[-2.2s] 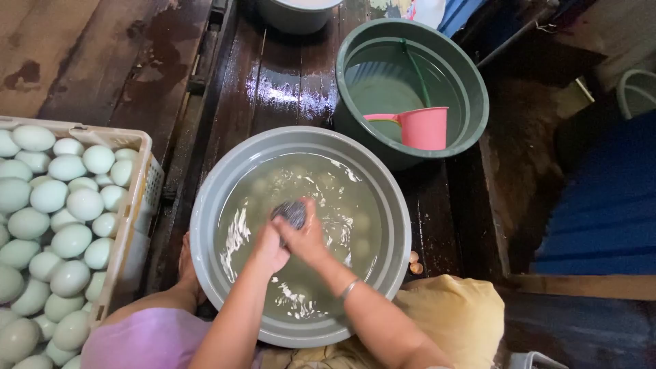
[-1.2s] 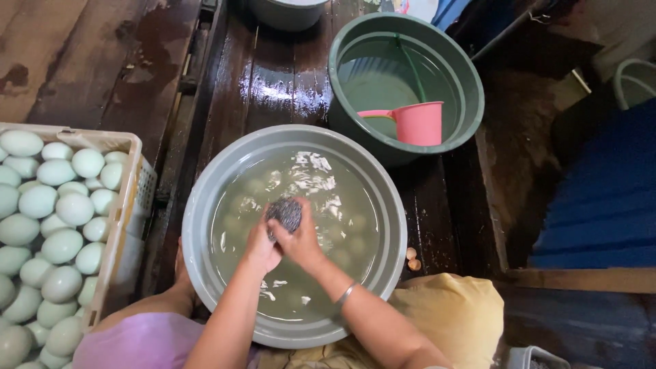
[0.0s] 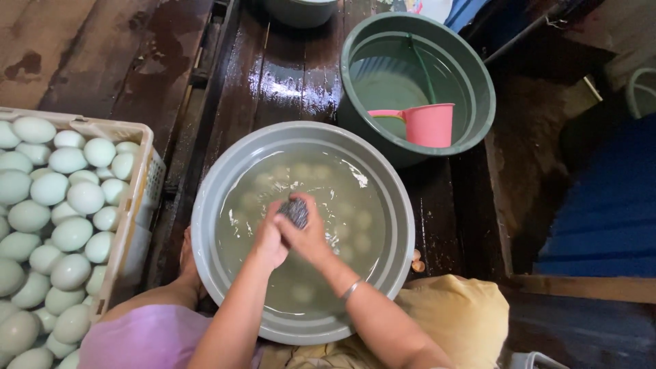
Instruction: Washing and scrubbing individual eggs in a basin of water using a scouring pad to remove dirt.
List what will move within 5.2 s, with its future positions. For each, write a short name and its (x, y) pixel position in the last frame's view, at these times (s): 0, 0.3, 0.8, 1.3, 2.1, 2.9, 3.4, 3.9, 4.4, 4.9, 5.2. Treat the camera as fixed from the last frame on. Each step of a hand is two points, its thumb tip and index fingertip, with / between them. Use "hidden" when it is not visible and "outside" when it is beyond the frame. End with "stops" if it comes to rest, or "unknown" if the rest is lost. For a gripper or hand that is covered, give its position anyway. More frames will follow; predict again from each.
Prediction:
steel wool scouring pad: (293, 212) (292, 219) (316, 195) (293, 211) (293, 212) (300, 208) (306, 202) (323, 198) (310, 198) (291, 213) (300, 207)
left hand: (278, 198)/(290, 206) (282, 202)/(293, 213) (292, 201)/(300, 212) (289, 201)/(300, 209) (272, 194)/(282, 199) (281, 200)/(288, 200) (287, 203)/(291, 202) (286, 200)/(299, 199) (287, 203)/(294, 209) (286, 199)/(296, 201) (275, 198)/(288, 201)
right hand: (277, 219)/(293, 196) (301, 198)/(313, 187) (302, 195)/(314, 185) (273, 218)/(297, 191) (280, 219)/(290, 194) (285, 211)/(294, 193) (299, 204)/(306, 188) (312, 209)/(330, 183) (299, 196)/(305, 183) (278, 217)/(290, 195) (285, 210)/(300, 191)

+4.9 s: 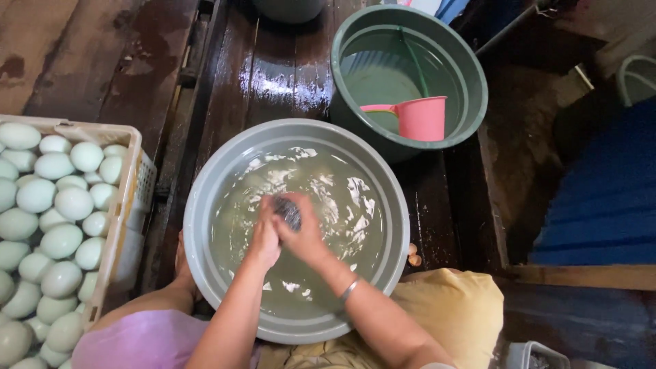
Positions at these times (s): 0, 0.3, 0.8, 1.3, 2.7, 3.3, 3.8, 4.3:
steel wool scouring pad: (286, 212) (295, 206) (309, 193) (311, 198) (305, 193) (287, 211) (305, 195) (289, 207)
pale blue-green egg: (289, 219) (289, 219) (290, 220) (275, 211) (285, 219) stops
left hand: (280, 198)/(291, 200) (269, 197)/(283, 200) (282, 200)/(292, 206) (260, 193)/(281, 203) (277, 200)/(288, 208) (268, 194)/(278, 201) (278, 197)/(288, 202) (268, 197)/(285, 197)
right hand: (273, 217)/(284, 194) (279, 210)/(295, 190) (298, 195)/(308, 181) (297, 201)/(308, 186) (295, 196)/(307, 180) (282, 204)/(292, 185) (293, 197)/(303, 185) (287, 201)/(300, 184)

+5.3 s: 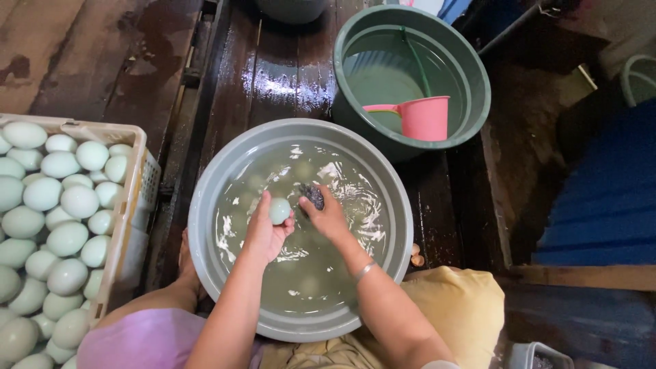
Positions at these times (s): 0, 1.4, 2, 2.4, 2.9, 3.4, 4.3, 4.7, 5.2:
steel wool scouring pad: (313, 196) (306, 192) (283, 213) (297, 202) (288, 212) (304, 194) (289, 207) (298, 201) (292, 207)
pale blue-green egg: (279, 210) (289, 219) (283, 217) (279, 216) (272, 215) (287, 220) (284, 216) (282, 214) (273, 211)
left hand: (267, 190)/(282, 201) (281, 198)/(295, 205) (265, 194)/(287, 200) (274, 199)/(286, 211) (271, 196)/(284, 205) (281, 198)/(292, 206) (269, 193)/(285, 201) (276, 197)/(286, 200) (268, 200)/(280, 209)
right hand: (299, 200)/(310, 188) (290, 196)/(302, 183) (270, 223)/(284, 197) (286, 206)/(297, 188) (277, 221)/(290, 196) (293, 201)/(304, 185) (286, 203)/(297, 186) (285, 205)/(298, 188) (282, 214)/(294, 191)

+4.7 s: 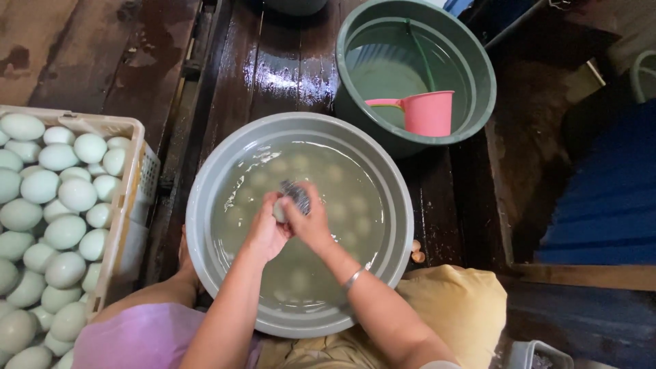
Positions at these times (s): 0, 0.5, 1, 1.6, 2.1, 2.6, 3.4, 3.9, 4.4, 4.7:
steel wool scouring pad: (296, 197) (290, 203) (290, 203) (307, 190) (303, 221) (297, 222) (295, 225) (338, 238) (331, 276) (334, 290)
pale blue-green egg: (281, 210) (271, 207) (277, 209) (289, 218) (225, 209) (113, 192) hidden hidden hidden hidden
left hand: (274, 193)/(284, 196) (266, 196)/(278, 205) (271, 189)/(284, 199) (279, 198)/(288, 204) (282, 252)/(281, 233) (139, 209)/(105, 179) unknown
right hand: (283, 201)/(296, 183) (280, 210)/(293, 187) (279, 208)/(290, 188) (292, 196)/(305, 179) (305, 237)/(303, 209) (284, 238)/(304, 211) (286, 241)/(296, 220) (321, 232)/(329, 229) (322, 292)/(338, 264) (325, 308)/(341, 276)

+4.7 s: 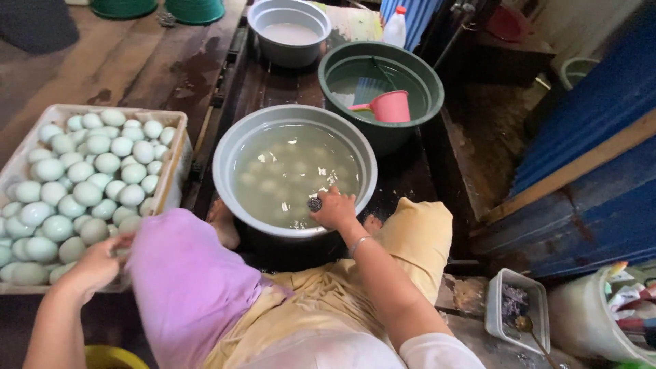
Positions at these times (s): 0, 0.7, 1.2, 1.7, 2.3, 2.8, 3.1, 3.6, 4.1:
steel wool scouring pad: (315, 204) (313, 206) (315, 203) (293, 182) (287, 158) (303, 188) (301, 192) stops
pale green egg with dirt specks: hidden hidden hidden (281, 188) (268, 190) (265, 185) (264, 185) (266, 183) (273, 186)
left hand: (136, 253)/(139, 241) (105, 189)/(114, 167) (217, 197)/(227, 190) (287, 169)/(291, 174) (264, 177)/(268, 179) (258, 169)/(272, 175) (257, 170)/(269, 172) (260, 168)/(269, 172) (272, 174)/(273, 176)
right hand: (308, 213)/(320, 197) (307, 216)/(317, 202) (306, 214)/(319, 200) (282, 186)/(290, 181) (277, 158)/(284, 161) (296, 197)/(307, 186) (296, 203)/(304, 187) (298, 209)/(299, 197) (302, 207)/(304, 198)

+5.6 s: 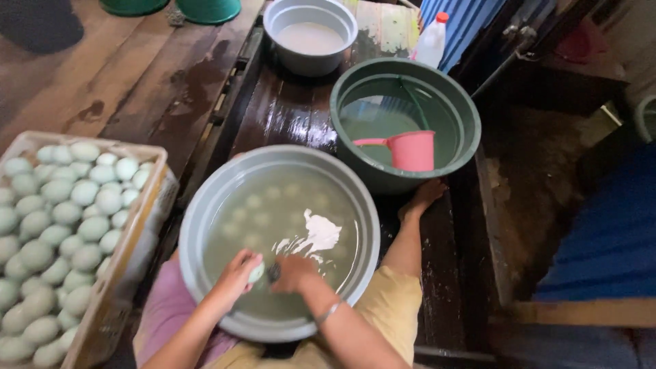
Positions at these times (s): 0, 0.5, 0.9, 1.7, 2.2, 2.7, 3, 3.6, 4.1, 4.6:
steel wool scouring pad: (274, 272) (276, 285) (276, 296) (275, 291) (293, 219) (290, 198) (289, 199) (275, 205) (287, 201) (293, 199)
pale green egg with dirt specks: (255, 272) (260, 278) (266, 296) (263, 285) (268, 218) (277, 221) stops
left hand: (260, 256)/(258, 263) (267, 263)/(266, 272) (277, 283)/(269, 288) (269, 270)/(270, 280) (260, 204)/(273, 212) (271, 203)/(282, 212) (268, 199)/(278, 205) (270, 203)/(275, 209) stops
right hand: (271, 290)/(278, 266) (274, 304)/(278, 285) (266, 320)/(275, 297) (266, 315)/(276, 295) (281, 227)/(297, 214) (280, 198)/(291, 195) (277, 201)/(289, 195) (261, 207)/(278, 191) (274, 204)/(291, 188) (287, 200)/(300, 190)

